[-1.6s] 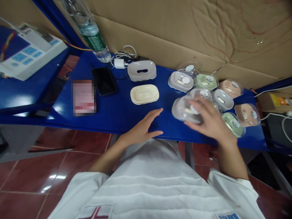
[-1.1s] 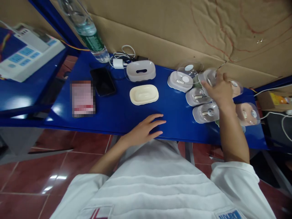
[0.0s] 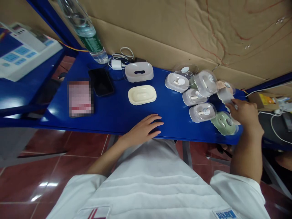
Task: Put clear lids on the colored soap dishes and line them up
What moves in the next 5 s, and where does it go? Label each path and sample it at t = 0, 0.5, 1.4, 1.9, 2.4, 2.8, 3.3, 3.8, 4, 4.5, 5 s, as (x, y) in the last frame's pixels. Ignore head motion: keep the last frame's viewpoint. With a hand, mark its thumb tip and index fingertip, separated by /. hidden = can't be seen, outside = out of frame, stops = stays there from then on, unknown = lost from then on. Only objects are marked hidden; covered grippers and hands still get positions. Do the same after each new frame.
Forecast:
gray slotted soap dish tray: (226, 95) (181, 115) (168, 101) (168, 99) (167, 98) (152, 111) (153, 112) (157, 118) (153, 115) (156, 116) (156, 118)
cream soap dish base: hidden hidden (155, 123) (154, 117) (154, 116) (151, 119) (153, 114) (157, 119) hidden hidden hidden
clear lid with sticker: (178, 82) (178, 82) (178, 82) (178, 82) (178, 82) (178, 82) (178, 82) (172, 88) (161, 111) (160, 115) (157, 118)
left hand: (160, 131)/(165, 125) (161, 134)/(162, 111) (151, 131)/(152, 124) (149, 130)/(150, 117) (151, 127)/(147, 105) (148, 123)/(146, 108) (148, 123)/(149, 114) (153, 130)/(147, 110) (155, 132)/(150, 118) (154, 128)/(156, 116) (153, 130)/(155, 117)
right hand: (227, 105)/(228, 103) (187, 130)/(184, 124) (175, 103)/(169, 98) (167, 108)/(162, 101) (165, 110)/(162, 101) (154, 121)/(149, 117) (167, 99)/(165, 90) (177, 99)/(178, 90) (176, 121)/(179, 105) (172, 124)/(176, 111) (164, 131)/(159, 119)

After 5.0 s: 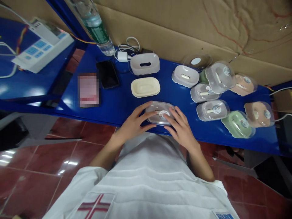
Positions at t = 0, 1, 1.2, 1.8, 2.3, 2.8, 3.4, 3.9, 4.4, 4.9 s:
gray slotted soap dish tray: (160, 114) (173, 102) (173, 88) (173, 81) (172, 82) (174, 70) (158, 59) stops
clear lid with sticker: (160, 113) (173, 101) (173, 87) (173, 80) (172, 82) (174, 69) (158, 57) stops
cream soap dish base: (146, 87) (146, 87) (146, 87) (146, 87) (146, 87) (146, 87) (146, 87) (146, 87) (149, 101) (150, 103)
gray slotted soap dish tray: (145, 64) (145, 64) (146, 62) (144, 61) (143, 63) (144, 61) (145, 65) (147, 64) (148, 71) (150, 101)
left hand: (155, 126)/(158, 113) (147, 107)/(152, 94) (143, 77)/(149, 67) (139, 73)/(144, 66) (137, 75)/(142, 68) (139, 76)/(144, 71) (141, 77)/(145, 72) (141, 74)/(144, 70) (145, 84)/(149, 80) (146, 112)/(150, 109)
right hand: (167, 127)/(162, 114) (175, 112)/(174, 99) (173, 100)/(173, 87) (164, 104)/(159, 92) (167, 103)/(164, 95) (174, 98)/(168, 92) (164, 107)/(157, 102) (155, 110)/(150, 98) (163, 107)/(160, 100) (159, 112)/(155, 106)

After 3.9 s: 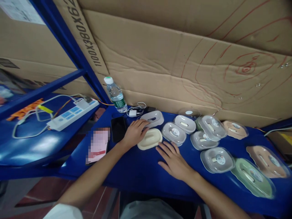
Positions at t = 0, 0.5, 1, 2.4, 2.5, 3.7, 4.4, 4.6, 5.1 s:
cream soap dish base: (150, 139) (155, 154) (156, 154) hidden hidden hidden hidden hidden hidden
gray slotted soap dish tray: (152, 119) (154, 127) (156, 152) (162, 147) (162, 147) (155, 135) (148, 125) stops
clear lid with sticker: hidden (147, 121) (147, 121) (162, 145) (162, 146) (155, 134) (148, 124) stops
gray slotted soap dish tray: (185, 124) (185, 124) (185, 124) (185, 124) (185, 124) (185, 124) (184, 126) (181, 133) (172, 136)
left hand: (148, 127)/(150, 123) (152, 138)/(155, 133) (152, 166)/(156, 161) (158, 136)/(162, 134) (158, 138)/(163, 134) (157, 145)/(159, 133) (161, 150)/(168, 147) (160, 148)/(167, 144) (162, 151)/(164, 148)
right hand: (160, 161)/(155, 149) (169, 160)/(166, 153) (165, 163)/(160, 156) (172, 160)/(169, 147) (172, 160)/(166, 150) (173, 148)/(177, 132) (182, 133)/(178, 126) (180, 141)/(172, 133) (182, 144)/(173, 137)

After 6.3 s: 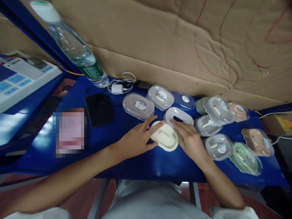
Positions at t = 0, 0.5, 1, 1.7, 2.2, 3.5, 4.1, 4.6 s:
gray slotted soap dish tray: (178, 119) (168, 125) (167, 126) (163, 123) (162, 121) (163, 127) (165, 123) (166, 124)
clear lid with sticker: (184, 101) (184, 101) (184, 101) (184, 101) (184, 101) (164, 126) (165, 122) (167, 123)
left hand: (157, 141)/(164, 123) (157, 137)/(166, 128) (155, 135)/(164, 125) (154, 132)/(161, 128) (155, 134)/(164, 130) (156, 136)/(165, 120) (156, 133)/(162, 121) (155, 131)/(163, 121)
right hand: (178, 131)/(171, 123) (165, 143)/(156, 137) (163, 138)/(159, 128) (164, 139)/(159, 124) (167, 132)/(163, 121) (163, 141)/(160, 129) (166, 137)/(161, 123) (165, 137)/(163, 122)

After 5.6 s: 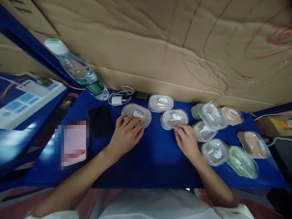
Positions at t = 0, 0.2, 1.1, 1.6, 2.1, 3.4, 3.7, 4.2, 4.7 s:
gray slotted soap dish tray: (136, 116) (141, 117) (147, 124) (147, 124) (147, 128) (152, 137) (152, 137) (151, 136) (150, 126)
clear lid with sticker: (136, 114) (141, 115) (147, 122) (147, 122) (148, 128) (125, 135) stops
gray slotted soap dish tray: (215, 152) (215, 152) (209, 154) (167, 154) (178, 143) (173, 152) (173, 152) (176, 155) (162, 144)
clear lid with sticker: (216, 151) (216, 151) (210, 153) (167, 154) (179, 143) (186, 145) (186, 146) (185, 162) (185, 162)
left hand: (141, 128)/(148, 124) (146, 131)/(152, 125) (158, 147)/(163, 146) (157, 146)/(164, 140) (149, 129)/(149, 120) (156, 144)/(159, 139) (155, 144)/(159, 138) (154, 141)/(161, 135) (141, 129)/(152, 125)
right hand: (177, 132)/(172, 124) (174, 137)/(170, 126) (204, 161)/(210, 148) (166, 166)/(165, 152) (174, 150)/(181, 139) (180, 150)/(177, 144) (180, 150)/(176, 144) (175, 166)/(173, 156) (167, 154)/(160, 147)

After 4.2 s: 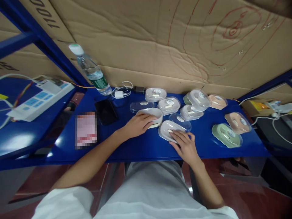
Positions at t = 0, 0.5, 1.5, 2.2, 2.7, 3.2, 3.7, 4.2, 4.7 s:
gray slotted soap dish tray: (156, 95) (156, 95) (156, 95) (156, 95) (156, 95) (158, 95) (160, 95) (159, 92) (165, 89)
clear lid with sticker: (156, 94) (156, 94) (156, 94) (156, 94) (156, 94) (158, 94) (160, 94) (159, 91) (166, 88)
cream soap dish base: (153, 124) (148, 122) (139, 116) (139, 116) hidden hidden hidden hidden hidden
gray slotted soap dish tray: (150, 116) (148, 107) (146, 111) (147, 110) (150, 116) (150, 115) (150, 115) (150, 113) (151, 112)
gray slotted soap dish tray: (169, 106) (169, 106) (171, 108) (173, 105) (178, 101) (183, 98) stops
clear lid with sticker: (169, 105) (169, 105) (171, 107) (173, 102) (178, 100) (184, 97) stops
gray slotted soap dish tray: (172, 131) (159, 120) (153, 98) (153, 98) (148, 100) (149, 99) (147, 99) (144, 98) (141, 100)
left hand: (153, 122)/(158, 118) (141, 113)/(150, 109) (155, 126)/(158, 124) (153, 121)/(159, 118) (153, 120)/(151, 117) (154, 120)/(154, 113) (153, 118)/(154, 108) (153, 118)/(153, 106) (150, 114)/(149, 104)
right hand: (171, 141)/(169, 133) (164, 130)/(158, 125) (172, 110)/(170, 110) (171, 109)/(169, 106) (165, 91)/(160, 88) (159, 100)/(153, 90) (158, 97)/(155, 87) (160, 90)/(158, 90) (161, 94)/(163, 85)

